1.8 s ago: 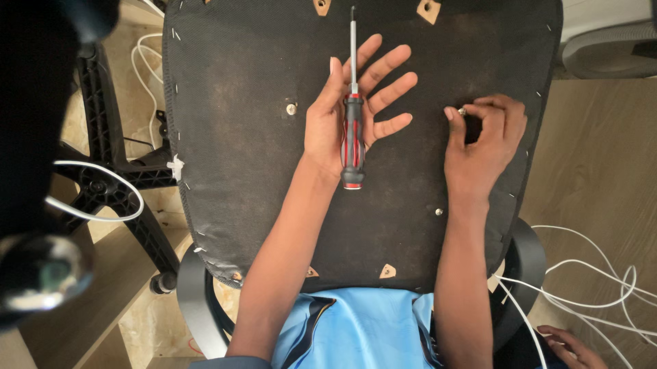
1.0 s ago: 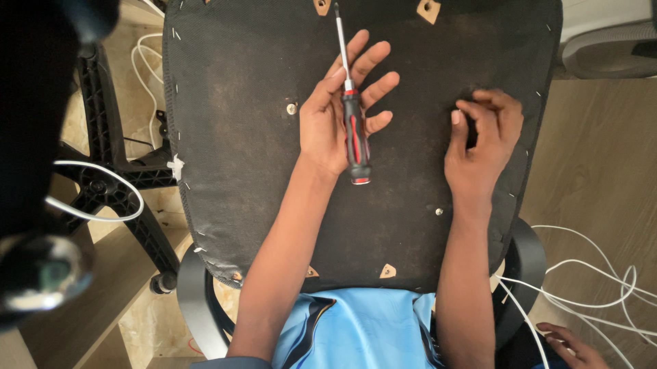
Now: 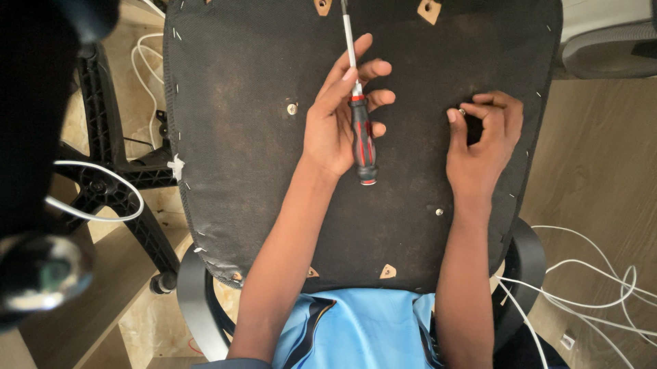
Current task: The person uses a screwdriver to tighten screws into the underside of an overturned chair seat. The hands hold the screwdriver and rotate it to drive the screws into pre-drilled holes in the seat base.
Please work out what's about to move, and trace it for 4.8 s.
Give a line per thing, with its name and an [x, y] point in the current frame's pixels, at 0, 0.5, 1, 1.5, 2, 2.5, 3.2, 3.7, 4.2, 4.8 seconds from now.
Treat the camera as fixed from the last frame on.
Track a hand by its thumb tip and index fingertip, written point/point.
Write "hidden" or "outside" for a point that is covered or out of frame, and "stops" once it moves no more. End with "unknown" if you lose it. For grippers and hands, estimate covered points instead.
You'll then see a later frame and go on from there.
red and black screwdriver: [359, 110] [362, 110] [365, 109] [363, 109] [375, 112] [375, 130] [374, 139] [376, 124] [374, 119] [369, 129]
black chair seat: [361, 128] [361, 128] [361, 128] [361, 128] [366, 130] [370, 135] [366, 142] [366, 133] stops
small metal screw: [462, 111] [461, 109] [461, 111] [458, 110] [464, 111] [466, 119] [462, 127] [464, 117] stops
left hand: [347, 71]/[368, 38] [353, 72]/[370, 40] [359, 71]/[375, 41] [357, 71]/[373, 44] [368, 85]/[382, 61] [369, 105]/[384, 89] [368, 117]/[385, 104] [371, 100]/[386, 85] [370, 93]/[386, 81] [361, 104]/[377, 90]
right hand: [451, 112]/[466, 115] [452, 116]/[463, 107] [451, 111]/[462, 113] [442, 125]/[472, 103] [454, 108]/[466, 107] [458, 123]/[472, 120] [459, 133]/[462, 125] [451, 117]/[474, 107] [455, 119]/[473, 109] [453, 122]/[472, 113]

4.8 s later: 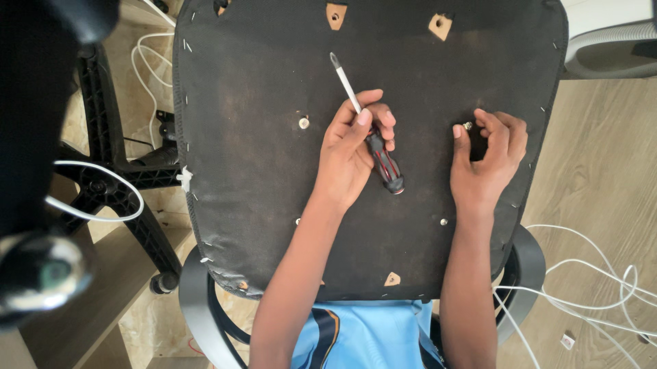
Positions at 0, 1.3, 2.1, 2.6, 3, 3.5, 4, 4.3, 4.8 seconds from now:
red and black screwdriver: [373, 135] [373, 133] [311, 139] [352, 137] [379, 148] [380, 156] [479, 212] [502, 171] [494, 152]
black chair seat: [368, 141] [374, 134] [384, 156] [411, 166] [422, 176] [415, 169] stops
small metal screw: [468, 125] [474, 114] hidden hidden [520, 203] [507, 192] stops
small metal screw: [303, 123] [303, 123] [329, 122] [367, 124] [394, 131] stops
left hand: [365, 110]/[381, 96] [368, 107]/[384, 90] [344, 123]/[341, 116] [385, 135]/[382, 131] [411, 138]/[406, 136] [360, 118]/[378, 138] [399, 141]/[402, 118] [391, 155]/[410, 125] [404, 142]/[408, 124]
right hand: [456, 127]/[476, 118] [470, 113]/[479, 107] [480, 139]/[493, 149] [515, 194]/[524, 202] [514, 201]/[527, 207] [393, 185]/[394, 180] [480, 229]/[502, 196] [498, 191]/[520, 154] [468, 159]/[497, 129]

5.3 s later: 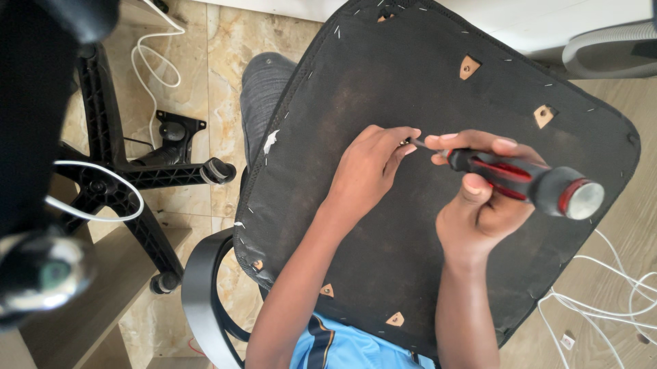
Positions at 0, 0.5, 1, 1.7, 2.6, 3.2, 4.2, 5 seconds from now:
red and black screwdriver: [498, 172] [490, 173] [467, 179] [457, 187] [458, 175] [478, 160] [498, 183] [511, 147]
left hand: [409, 148]/[414, 129] [411, 148]/[417, 128] [407, 150]/[416, 131] [401, 151]/[411, 122] [447, 169]/[461, 129] [455, 167]/[462, 126] [458, 155]/[478, 129] [369, 106]/[376, 66]
right hand: [468, 182]/[497, 145] [435, 164]/[490, 144] [414, 168]/[459, 144] [407, 150]/[406, 146] [406, 146]/[407, 144] [413, 149]/[411, 139] [400, 145]/[403, 131] [418, 143]/[426, 140]

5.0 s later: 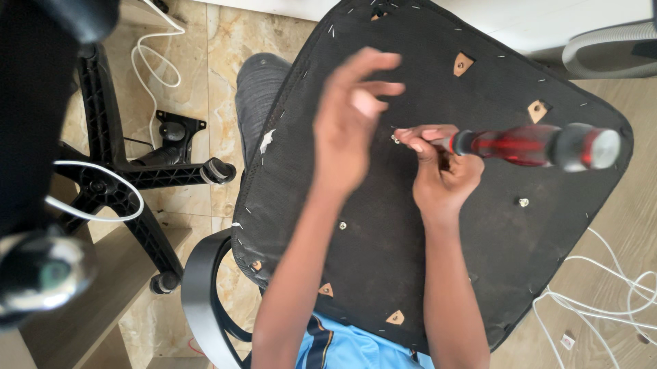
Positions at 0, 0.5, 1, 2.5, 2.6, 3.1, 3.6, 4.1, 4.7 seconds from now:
red and black screwdriver: [508, 145] [514, 164] [503, 174] [504, 172] [497, 170] [511, 171] [525, 164] [518, 175] [511, 180]
small metal screw: [396, 137] [397, 139] hidden [415, 138] [416, 137] [415, 140] [422, 137] stops
left hand: [366, 104]/[373, 64] [381, 121]/[376, 91] [425, 155]/[442, 144] [342, 78]/[364, 78] [342, 79]/[364, 77] [342, 81]/[361, 83] [348, 77]/[367, 77] stops
right hand: [416, 141]/[424, 138] [414, 145]/[429, 140] [424, 174]/[426, 155] [490, 177]/[606, 188] [480, 172]/[587, 191] [497, 171]/[616, 193] [530, 171]/[644, 174] [503, 178]/[635, 195] [494, 174]/[603, 201]

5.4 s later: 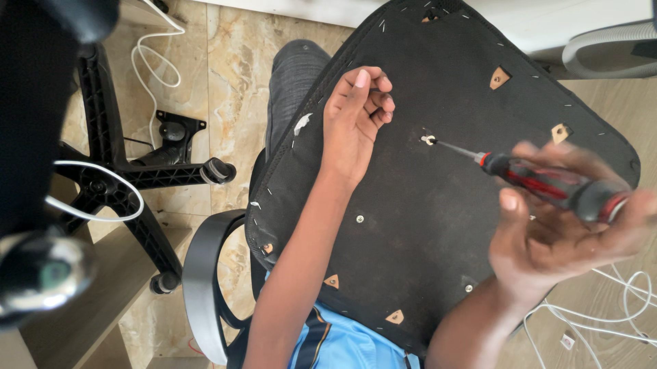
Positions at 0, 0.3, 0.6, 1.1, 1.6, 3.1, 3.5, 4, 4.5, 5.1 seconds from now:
red and black screwdriver: [526, 176] [526, 179] [527, 176] [519, 174] [514, 181] [524, 176] [529, 173] [511, 174] [516, 175] [509, 179]
right hand: [507, 188]/[634, 200] [515, 191]/[644, 207] [517, 189]/[645, 210] [507, 188]/[624, 207] [498, 187]/[614, 206] [513, 187]/[636, 196] [517, 185]/[640, 201] [501, 181]/[608, 204] [498, 178]/[618, 204] [503, 179]/[620, 207]

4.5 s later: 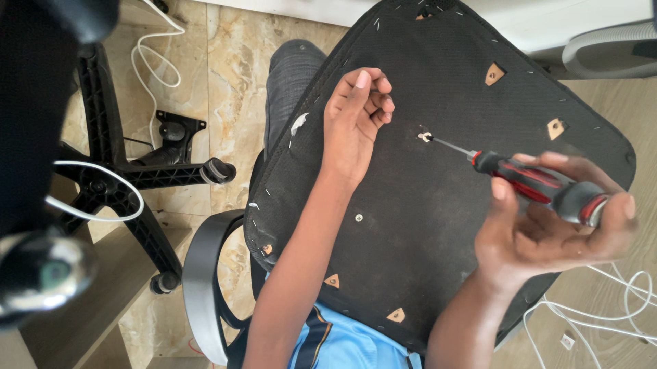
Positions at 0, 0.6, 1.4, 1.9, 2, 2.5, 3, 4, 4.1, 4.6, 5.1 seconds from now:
red and black screwdriver: [515, 175] [509, 180] [517, 177] [512, 174] [504, 181] stops
right hand: [498, 178]/[617, 204] [503, 179]/[620, 207] [505, 186]/[618, 204] [504, 179]/[601, 208] [494, 183]/[589, 212] [493, 187]/[592, 209] [504, 191]/[603, 207] [492, 186]/[589, 206] [494, 186]/[590, 205] stops

